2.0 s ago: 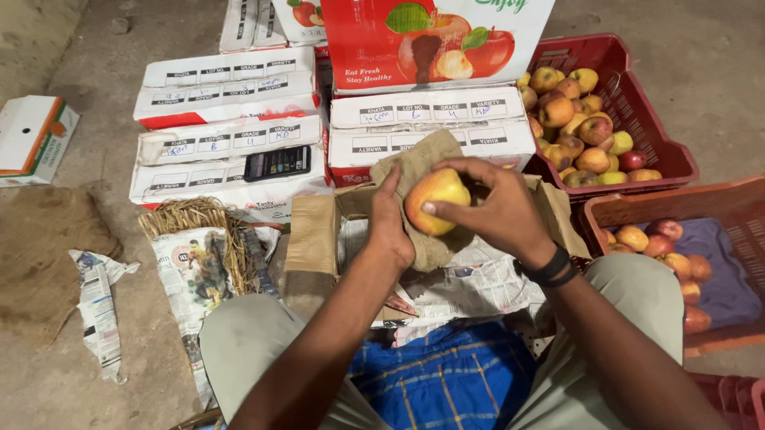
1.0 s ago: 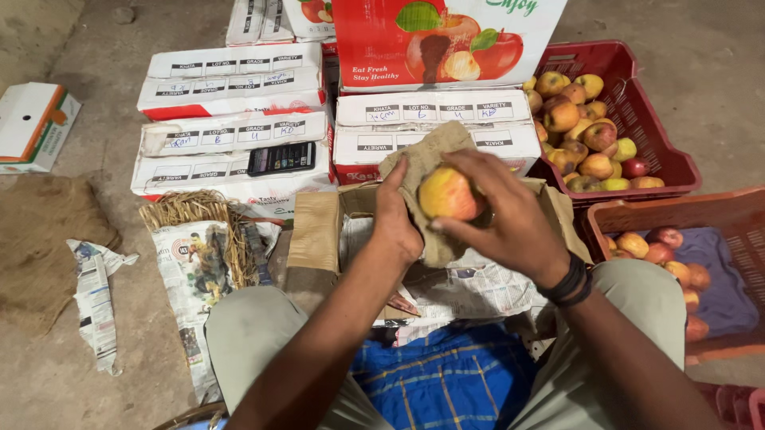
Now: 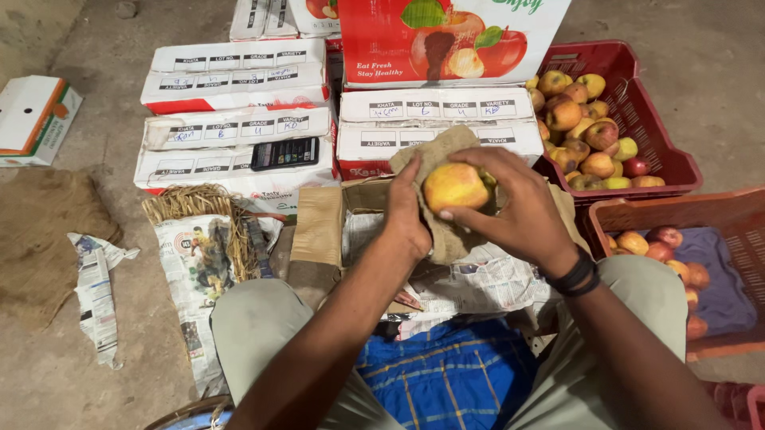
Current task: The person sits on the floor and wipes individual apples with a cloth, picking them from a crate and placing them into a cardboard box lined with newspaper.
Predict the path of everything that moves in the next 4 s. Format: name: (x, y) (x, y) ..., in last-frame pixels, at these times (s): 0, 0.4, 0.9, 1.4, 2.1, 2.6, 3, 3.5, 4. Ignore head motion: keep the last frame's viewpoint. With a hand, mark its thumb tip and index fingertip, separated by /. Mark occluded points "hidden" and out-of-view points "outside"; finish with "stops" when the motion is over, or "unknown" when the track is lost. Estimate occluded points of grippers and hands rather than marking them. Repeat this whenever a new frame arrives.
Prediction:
tan burlap wiping cloth: (440, 222) (431, 168) (438, 228) (440, 230) (441, 225) (438, 219) (446, 187) (444, 204) (396, 154)
yellow apple with red blush: (455, 189) (454, 197) (453, 189) (450, 195) (456, 183) (450, 183) (496, 137) (473, 155) hidden
left hand: (415, 156)/(449, 170) (412, 158)/(442, 168) (418, 158)/(449, 166) (419, 159)/(446, 172) (415, 154)/(439, 170) (411, 155)/(445, 164) (414, 147)/(439, 154) (416, 154)/(446, 159) (349, 126)/(384, 119)
right hand: (443, 216)/(455, 159) (454, 233)/(451, 160) (448, 228)/(448, 152) (444, 235)/(448, 157) (450, 223)/(463, 139) (454, 222)/(448, 155) (467, 171)/(498, 106) (465, 191)/(495, 127) unknown

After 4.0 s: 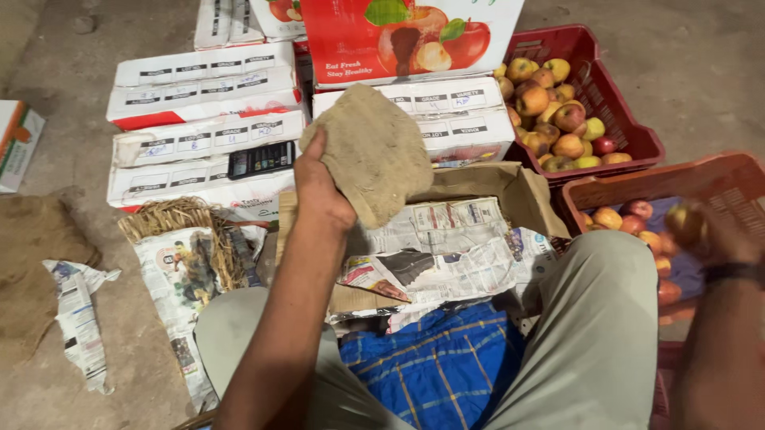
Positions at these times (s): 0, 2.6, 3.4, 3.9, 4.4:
tan burlap wiping cloth: (373, 153) hidden (410, 158) (415, 161) (410, 154)

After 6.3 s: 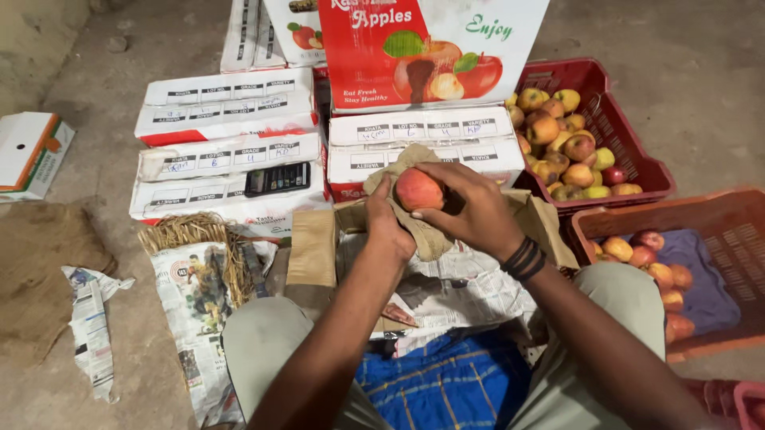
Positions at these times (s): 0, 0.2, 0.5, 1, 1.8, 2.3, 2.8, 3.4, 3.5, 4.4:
tan burlap wiping cloth: (418, 223) (424, 226) (425, 221) (435, 209) (432, 212) (432, 209) (437, 218) (444, 224) (441, 227) (433, 225)
small red and yellow apple: (420, 191) (426, 193) (433, 186) (450, 177) (443, 172) (446, 164) (450, 169) (454, 191) (447, 190) (444, 191)
left hand: (386, 171)/(416, 169) (391, 173)/(425, 174) (392, 167)/(424, 164) (413, 161)/(436, 172) (405, 160)/(439, 167) (408, 155)/(439, 164) (414, 159)/(442, 175) (415, 158)/(442, 172) (414, 156)/(445, 169) (409, 160)/(443, 170)
right hand: (416, 213)/(420, 163) (428, 203)/(427, 166) (428, 212)/(430, 160) (435, 195)/(450, 154) (429, 198)/(459, 141) (432, 201)/(446, 129) (428, 203)/(448, 143) (451, 222)/(440, 159) (448, 223)/(441, 161) (441, 220)/(437, 155)

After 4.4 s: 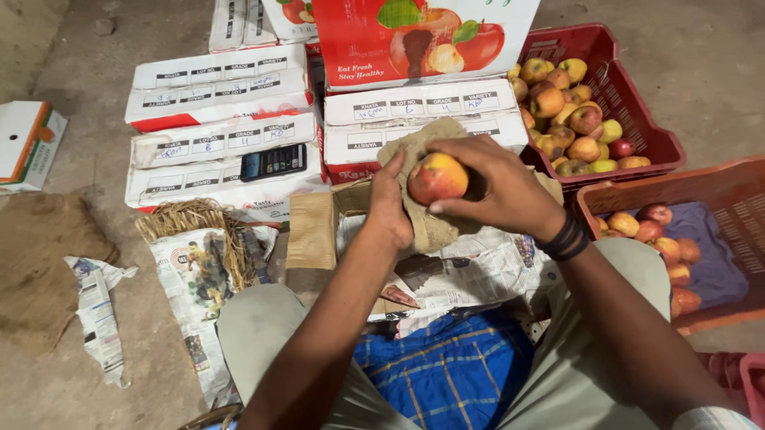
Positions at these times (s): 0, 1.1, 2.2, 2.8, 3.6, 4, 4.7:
tan burlap wiping cloth: (428, 215) (434, 173) (418, 148) (419, 160) (433, 218) (436, 199) (427, 216)
small red and yellow apple: (438, 180) (468, 127) (439, 179) (440, 190) (434, 174) (447, 148) (437, 182)
left hand: (402, 148)/(438, 157) (416, 136)/(429, 133) (394, 135)/(426, 145) (400, 143)/(435, 163) (406, 138)/(440, 148) (406, 141)/(441, 148) (405, 152)/(434, 170)
right hand: (435, 210)/(429, 143) (454, 151)/(478, 90) (445, 209)/(439, 146) (438, 221)/(422, 155) (423, 212)/(440, 141) (437, 190)/(435, 124) (434, 219)/(425, 153)

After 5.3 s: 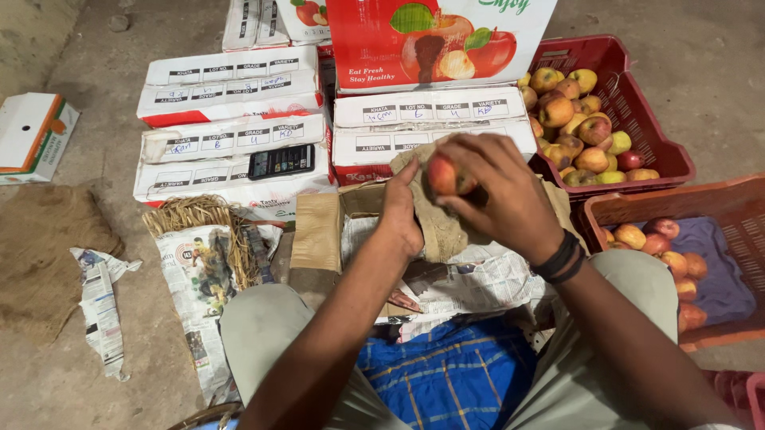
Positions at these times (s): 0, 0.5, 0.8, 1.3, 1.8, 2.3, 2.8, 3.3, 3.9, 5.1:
tan burlap wiping cloth: (438, 215) (445, 208) (444, 229) (440, 233) (435, 186) (442, 221) (443, 217) (440, 205) (400, 161) (394, 171)
small red and yellow apple: (451, 173) (461, 154) (452, 205) (452, 201) (454, 200) (451, 180) (446, 171) (459, 170) hidden hidden
left hand: (413, 160)/(422, 182) (417, 155)/(449, 171) (417, 165)/(432, 188) (417, 159)/(439, 181) (414, 163)/(435, 182) (415, 159)/(448, 170) (412, 158)/(446, 169) (408, 152)/(441, 160) (357, 135)/(390, 131) (348, 145)/(380, 136)
right hand: (440, 208)/(442, 147) (444, 181)/(464, 127) (443, 226)/(440, 173) (452, 228)/(447, 171) (444, 226)/(442, 168) (442, 213)/(452, 152) (460, 205)/(452, 154) (466, 199)/(460, 144) (654, 243)/(685, 248) (485, 266)/(483, 252)

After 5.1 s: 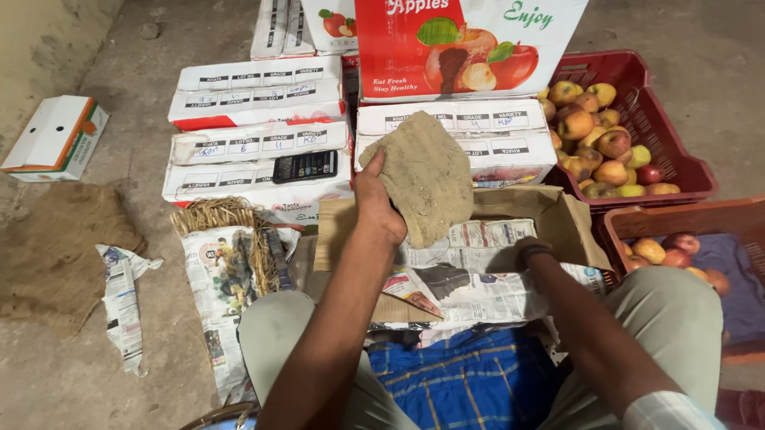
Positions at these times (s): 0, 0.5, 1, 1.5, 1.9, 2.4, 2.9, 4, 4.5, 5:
tan burlap wiping cloth: (423, 177) (428, 186) (447, 223) (453, 216) (465, 223) (467, 235) (470, 234) (457, 168) (463, 216) (478, 216)
large pink-red and yellow apple: hidden (492, 149) (452, 185) (460, 170) (471, 187) (467, 202) (470, 199) (469, 197) (472, 180) (487, 160)
left hand: (380, 149)/(410, 142) (392, 160)/(423, 155) (415, 169)/(445, 176) (419, 166)/(451, 164) (429, 168)/(466, 171) (424, 176)/(459, 175) (425, 175)/(457, 177) (428, 155)/(451, 167) (431, 156)/(468, 164) (443, 158)/(478, 165)
right hand: (502, 276)/(501, 262) (516, 133)/(498, 125) (448, 205)/(459, 158) (458, 202)/(463, 147) (474, 178)/(480, 157) (465, 202)/(461, 166) (468, 207)/(466, 169) (463, 234)/(463, 154) (470, 210)/(478, 142) (483, 199)/(491, 132)

